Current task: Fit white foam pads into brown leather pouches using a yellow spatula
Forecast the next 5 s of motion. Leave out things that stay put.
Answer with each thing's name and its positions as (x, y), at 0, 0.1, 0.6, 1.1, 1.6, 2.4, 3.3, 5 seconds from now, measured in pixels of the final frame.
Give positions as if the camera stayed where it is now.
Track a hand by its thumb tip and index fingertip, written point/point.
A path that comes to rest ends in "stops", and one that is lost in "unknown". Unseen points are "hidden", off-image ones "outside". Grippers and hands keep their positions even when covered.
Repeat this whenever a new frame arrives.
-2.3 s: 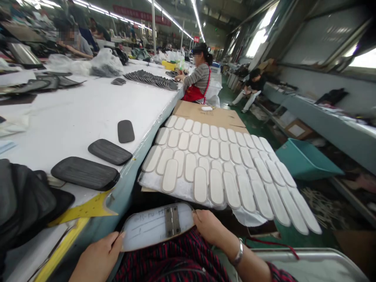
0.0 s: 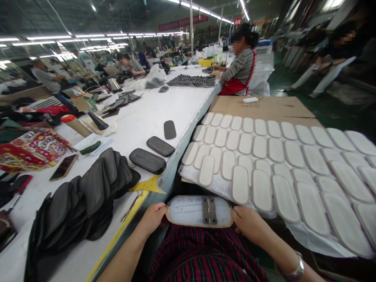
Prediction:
left hand: (168, 208)/(166, 215) (168, 208)/(166, 215) (169, 205)/(165, 216) (176, 201)/(175, 195) (180, 197)/(182, 198) (173, 200)/(169, 208) (169, 209)/(168, 220) unknown

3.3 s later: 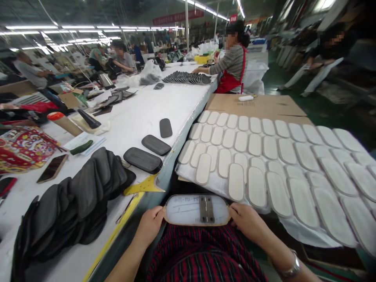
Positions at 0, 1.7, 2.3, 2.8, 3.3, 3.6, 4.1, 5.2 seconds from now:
brown leather pouch on oval mold: (197, 211) hidden hidden (195, 210) (191, 205) (196, 220) (194, 218) (191, 215)
white oval foam pad: (236, 182) (236, 182) (236, 180) (243, 184) (204, 229) (199, 212) (193, 211) (190, 210)
right hand: (230, 207)/(232, 219) (244, 200)/(241, 201) (236, 190)/(244, 185) (244, 199)/(243, 188) (234, 266)/(219, 209) (221, 231)/(213, 199) (211, 227)/(204, 198) (207, 231)/(201, 195)

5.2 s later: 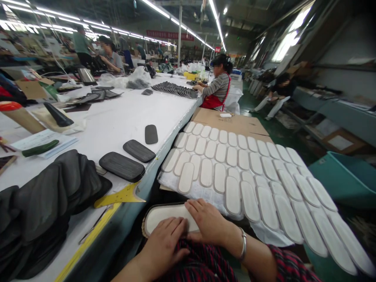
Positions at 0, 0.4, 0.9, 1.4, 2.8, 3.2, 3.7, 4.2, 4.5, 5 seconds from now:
brown leather pouch on oval mold: (173, 226) (175, 223) (177, 224) (177, 223) (175, 228) (176, 228) (178, 232) (176, 227) stops
left hand: (184, 250)/(186, 225) (188, 249)/(199, 222) (193, 247)/(200, 222) (194, 249)/(201, 221) (150, 214)/(145, 219) (162, 210)/(164, 193) (181, 215)/(190, 209) (157, 212)/(165, 202) (157, 215)/(166, 207) (170, 257)/(174, 233)
right hand: (189, 242)/(184, 205) (222, 205)/(217, 189) (213, 213)/(214, 218) (214, 215)/(214, 219) (205, 214)/(205, 212) (201, 206)/(195, 199) (201, 218)/(190, 205) (175, 201)/(170, 206) (166, 207)/(162, 213) (194, 229)/(187, 215)

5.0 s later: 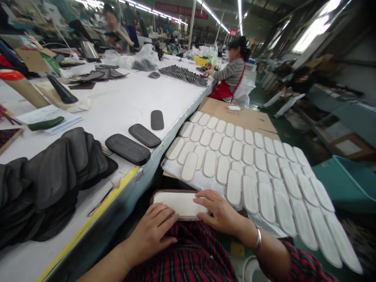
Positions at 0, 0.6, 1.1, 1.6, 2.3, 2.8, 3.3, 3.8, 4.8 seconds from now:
brown leather pouch on oval mold: (180, 210) (181, 211) (181, 211) (180, 209) (173, 212) (172, 208) (179, 209) (180, 206) (180, 209)
white oval foam pad: (180, 204) (181, 206) (181, 205) (180, 204) (173, 205) (170, 202) (180, 204) (181, 202) (181, 206)
left hand: (174, 236)/(179, 216) (192, 225)/(195, 219) (192, 226)/(195, 218) (194, 217)/(194, 219) (164, 215)/(156, 190) (159, 210)/(147, 187) (192, 223)/(192, 188) (198, 218)/(199, 190) (200, 224)/(200, 193)
right hand: (198, 214)/(192, 200) (208, 222)/(206, 220) (206, 223)/(202, 223) (205, 217)/(204, 216) (182, 223)/(180, 184) (161, 220)/(160, 184) (204, 225)/(209, 197) (211, 212)/(204, 198) (201, 192)/(195, 197)

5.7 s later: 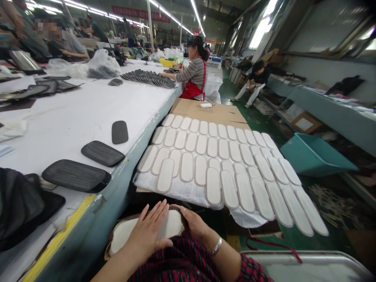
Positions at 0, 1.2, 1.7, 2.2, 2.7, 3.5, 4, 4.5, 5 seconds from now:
left hand: (172, 240)/(170, 206) (168, 231)/(170, 205) (168, 230)/(169, 203) (167, 233)/(169, 204) (168, 234)/(169, 204) (166, 222)/(172, 207) stops
right hand: (182, 204)/(171, 203) (184, 219)/(179, 209) (182, 222)/(182, 210) (182, 225)/(181, 213) (184, 220)/(179, 208) (184, 215)/(185, 218) (182, 215)/(185, 212) (177, 216)/(177, 215) (179, 215)/(182, 215)

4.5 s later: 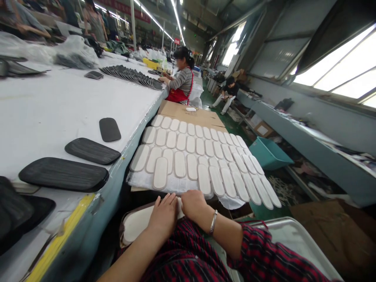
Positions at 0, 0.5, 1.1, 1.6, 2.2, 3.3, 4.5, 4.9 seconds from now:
brown leather pouch on oval mold: (152, 222) (152, 221) (154, 219) (159, 213) (164, 213) (163, 216) (160, 220) (159, 221)
white oval foam pad: (152, 219) (153, 218) (154, 216) (160, 211) (163, 214) (163, 215) (160, 217) (158, 217)
left hand: (174, 209)/(179, 199) (172, 210)/(178, 199) (178, 219)/(178, 199) (178, 199)/(181, 200) (187, 203)/(189, 202) (180, 210)/(188, 204) (153, 249)/(155, 238) (144, 252)/(147, 245)
right hand: (183, 203)/(182, 203) (186, 201)/(187, 203) (188, 196)/(181, 197) (189, 199)/(184, 197) (192, 197)/(186, 197) (192, 198)/(185, 198) (192, 208)/(185, 198) (187, 207)/(182, 197)

